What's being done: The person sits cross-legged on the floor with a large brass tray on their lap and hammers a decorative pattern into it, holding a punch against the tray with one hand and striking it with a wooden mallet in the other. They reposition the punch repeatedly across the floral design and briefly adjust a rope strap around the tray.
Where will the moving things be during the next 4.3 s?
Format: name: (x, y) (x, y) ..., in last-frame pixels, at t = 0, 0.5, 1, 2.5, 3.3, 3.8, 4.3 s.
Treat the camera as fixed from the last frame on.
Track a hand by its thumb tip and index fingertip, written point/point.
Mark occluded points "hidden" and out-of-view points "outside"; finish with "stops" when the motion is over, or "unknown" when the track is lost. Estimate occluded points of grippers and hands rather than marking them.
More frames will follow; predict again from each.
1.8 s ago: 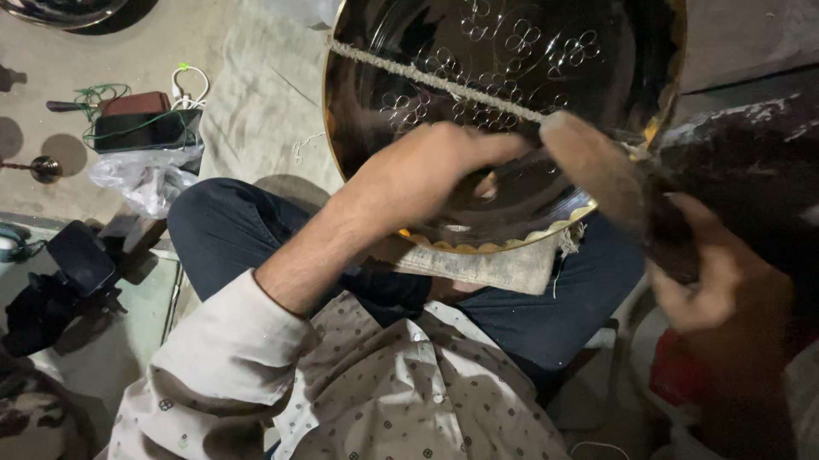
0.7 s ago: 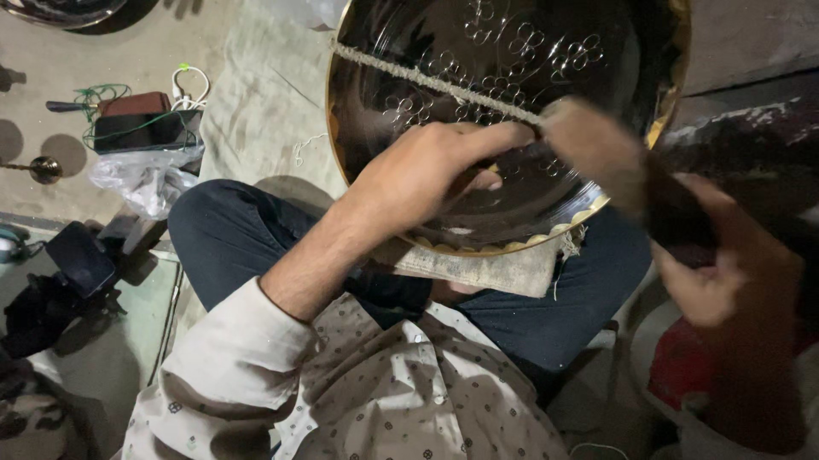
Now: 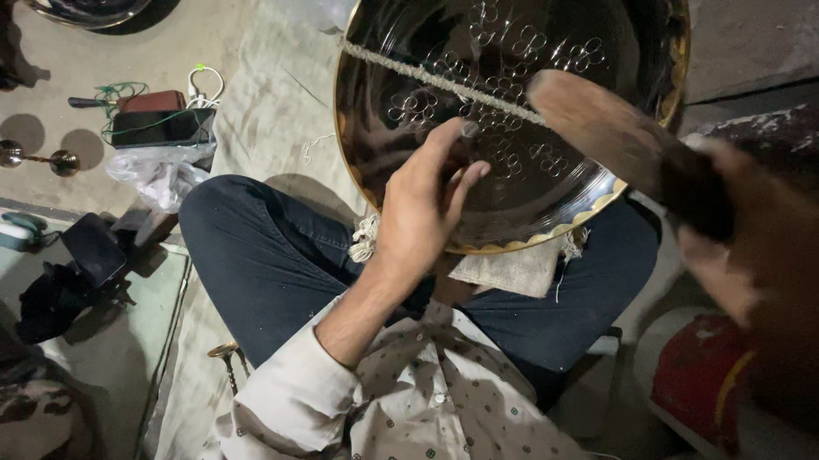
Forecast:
wooden mallet: (640, 153) (623, 101) (621, 44) (647, 137) (701, 245) (688, 276) (618, 191)
metal punch: (462, 143) (461, 143) (461, 145) (489, 145) (548, 184) (557, 163) (503, 142)
left hand: (481, 168)/(458, 119) (484, 165)/(458, 119) (484, 164)/(459, 130) (499, 176)/(506, 130) (510, 194)/(558, 169) (521, 184)/(566, 151) (503, 176)/(505, 125)
right hand: (679, 222)/(684, 166) (711, 145)/(697, 74) (680, 133)/(676, 62) (691, 187)/(714, 130) (633, 280)/(681, 258) (603, 307)/(663, 284) (635, 245)/(675, 201)

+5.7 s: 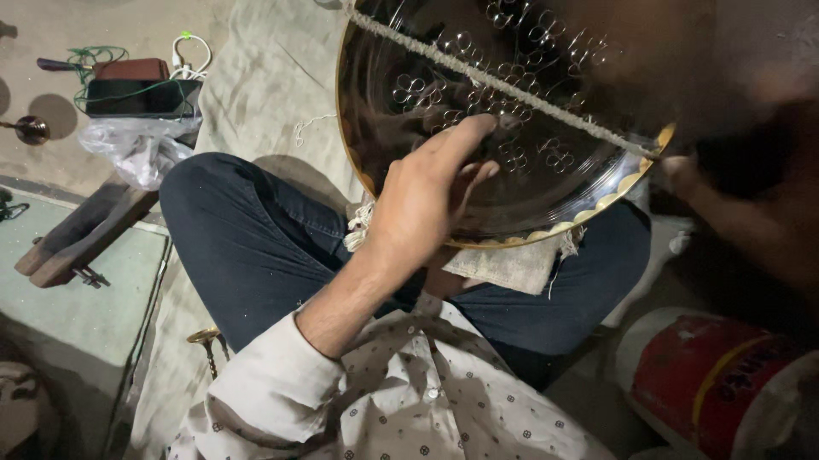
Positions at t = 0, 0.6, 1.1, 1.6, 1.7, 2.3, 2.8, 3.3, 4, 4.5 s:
wooden mallet: (710, 89) (760, 108) (622, 283) (611, 276) (609, 272) (657, 224) (635, 177) (699, 189) (728, 98) (661, 98)
metal punch: (490, 137) (441, 127) (439, 100) (538, 168) (541, 174) (539, 159) (498, 131) (468, 117) (431, 137) (498, 128)
left hand: (490, 167)/(489, 119) (469, 154)/(445, 105) (455, 160)/(445, 82) (497, 186)/(540, 152) (499, 186)/(544, 157) (502, 169)/(539, 143) (493, 163)/(510, 117) (484, 148)/(483, 98) (469, 151)/(434, 113) (494, 154)/(512, 102)
right hand: (673, 180)/(690, 115) (680, 211)/(709, 165) (576, 314)/(596, 286) (551, 320)/(589, 294) (556, 313)/(599, 288) (597, 269)/(646, 238) (647, 247)/(685, 211) (649, 256)/(699, 209) (695, 151)/(703, 113) (700, 189)/(705, 175)

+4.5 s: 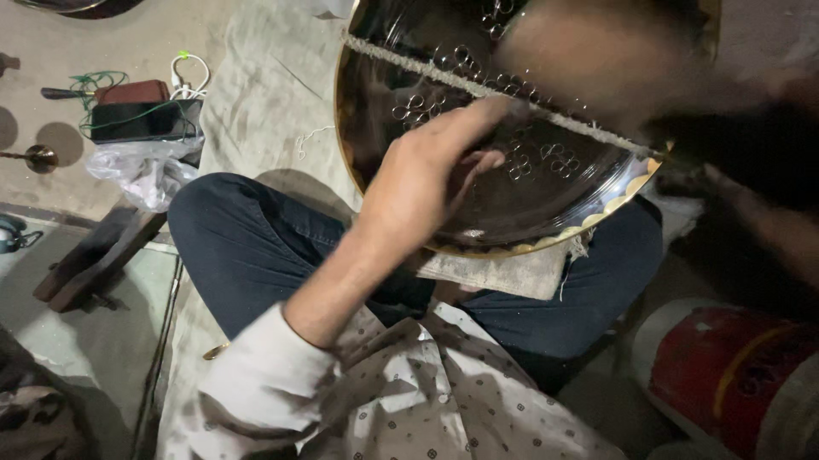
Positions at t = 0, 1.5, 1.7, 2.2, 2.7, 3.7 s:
wooden mallet: (665, 83) (715, 229) (734, 257) (654, 171) (619, 132) (685, 164)
metal punch: (499, 128) (527, 144) (530, 143) (533, 132) (440, 136) (538, 149)
left hand: (496, 154)/(512, 101) (513, 166)/(545, 136) (516, 170)/(552, 131) (508, 158)/(527, 120) (475, 153)/(439, 107) (492, 166)/(546, 125)
right hand: (710, 174)/(715, 159) (630, 263)/(689, 244) (646, 257)/(687, 250) (657, 248)/(694, 201) (689, 201)/(714, 161) (673, 224)/(691, 210)

